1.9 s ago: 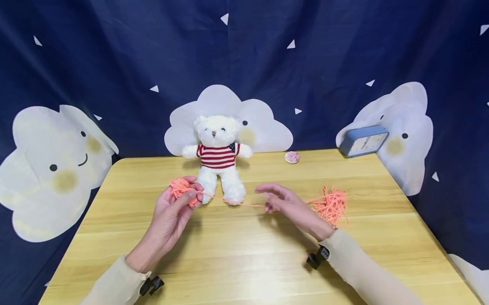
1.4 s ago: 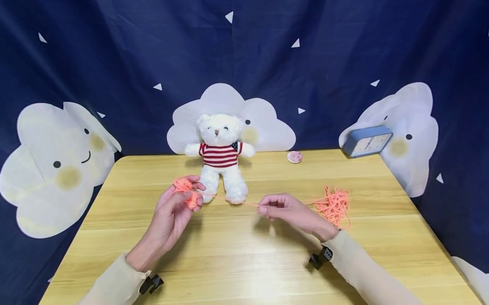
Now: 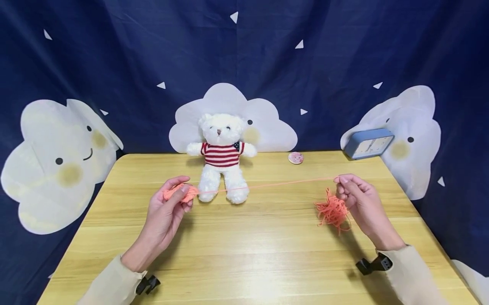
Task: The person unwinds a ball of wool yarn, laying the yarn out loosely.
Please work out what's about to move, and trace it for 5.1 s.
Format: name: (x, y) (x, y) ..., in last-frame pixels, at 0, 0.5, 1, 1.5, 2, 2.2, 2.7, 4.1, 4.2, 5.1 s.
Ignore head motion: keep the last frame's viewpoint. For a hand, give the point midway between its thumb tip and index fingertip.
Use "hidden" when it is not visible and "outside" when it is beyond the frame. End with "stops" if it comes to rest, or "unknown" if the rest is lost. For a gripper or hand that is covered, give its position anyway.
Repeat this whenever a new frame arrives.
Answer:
orange wool yarn: (182, 193) (190, 188) (182, 190) (184, 187) (188, 189) (190, 190) (197, 190) (184, 191) (184, 191) (174, 187)
left hand: (186, 183) (184, 183) (178, 183) (180, 182) (185, 182) (188, 183) (194, 186) (181, 187) (180, 187) (170, 184)
right hand: (339, 181) (351, 184) (360, 185) (354, 196) (330, 191) (297, 198) (244, 210) (313, 195) (320, 196) (363, 196)

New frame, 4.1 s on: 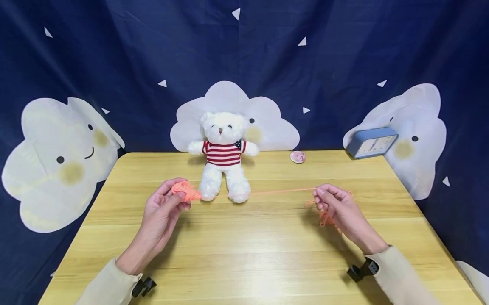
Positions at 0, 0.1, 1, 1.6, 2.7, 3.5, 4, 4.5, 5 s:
orange wool yarn: (186, 191) (185, 191) (175, 187) (174, 190) (180, 193) (179, 191) (178, 190) (175, 191) (167, 191)
left hand: (183, 187) (182, 186) (171, 183) (176, 186) (180, 190) (177, 187) (172, 187) (169, 187) (162, 187)
right hand: (316, 195) (323, 196) (366, 196) (356, 200) (267, 205) (276, 211) (309, 206) (332, 201) (345, 198)

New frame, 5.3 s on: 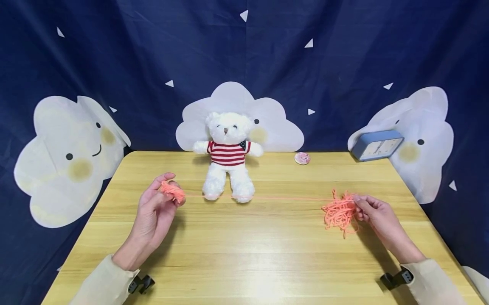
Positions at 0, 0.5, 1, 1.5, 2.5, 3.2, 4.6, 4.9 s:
orange wool yarn: (173, 191) (178, 187) (183, 188) (191, 190) (195, 192) (184, 190) stops
left hand: (170, 187) (173, 183) (179, 183) (185, 183) (192, 185) (180, 182) (173, 178) (172, 179)
right hand: (353, 200) (366, 198) (357, 197) (321, 185) (252, 219) (290, 204) (369, 193) (375, 194)

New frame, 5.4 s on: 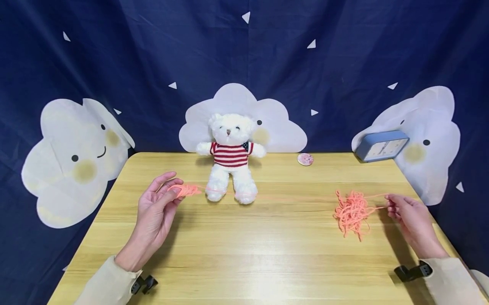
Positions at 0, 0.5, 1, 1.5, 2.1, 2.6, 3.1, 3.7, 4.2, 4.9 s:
orange wool yarn: (186, 190) (191, 191) (197, 192) (201, 193) (194, 191) (190, 190) (185, 190) (185, 188) (181, 187) (189, 190)
left hand: (174, 181) (181, 183) (188, 184) (192, 185) (185, 184) (182, 185) (177, 183) (176, 182) (174, 183) (178, 179)
right hand: (387, 197) (377, 194) (306, 195) (240, 205) (261, 204) (299, 194) (334, 189) (369, 189) (392, 185) (371, 197)

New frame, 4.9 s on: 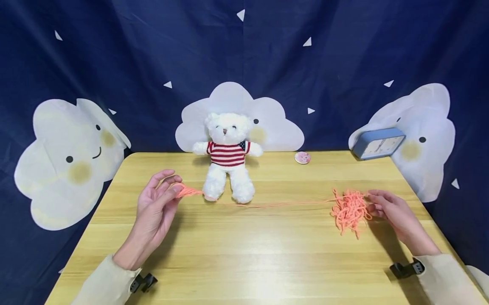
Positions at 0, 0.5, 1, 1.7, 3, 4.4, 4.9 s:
right hand: (367, 195) (324, 191) (241, 204) (234, 214) (327, 197) (365, 194) (291, 200)

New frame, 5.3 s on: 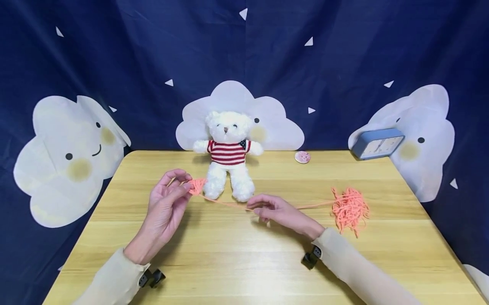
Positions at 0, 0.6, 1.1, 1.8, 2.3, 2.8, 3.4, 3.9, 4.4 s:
orange wool yarn: (196, 186) (197, 188) (195, 186) (186, 188) (194, 184) (185, 181) (188, 178) stops
right hand: (250, 209) (282, 206) (330, 190) (373, 184) (385, 186) (394, 194) (345, 191) (268, 206) (285, 206)

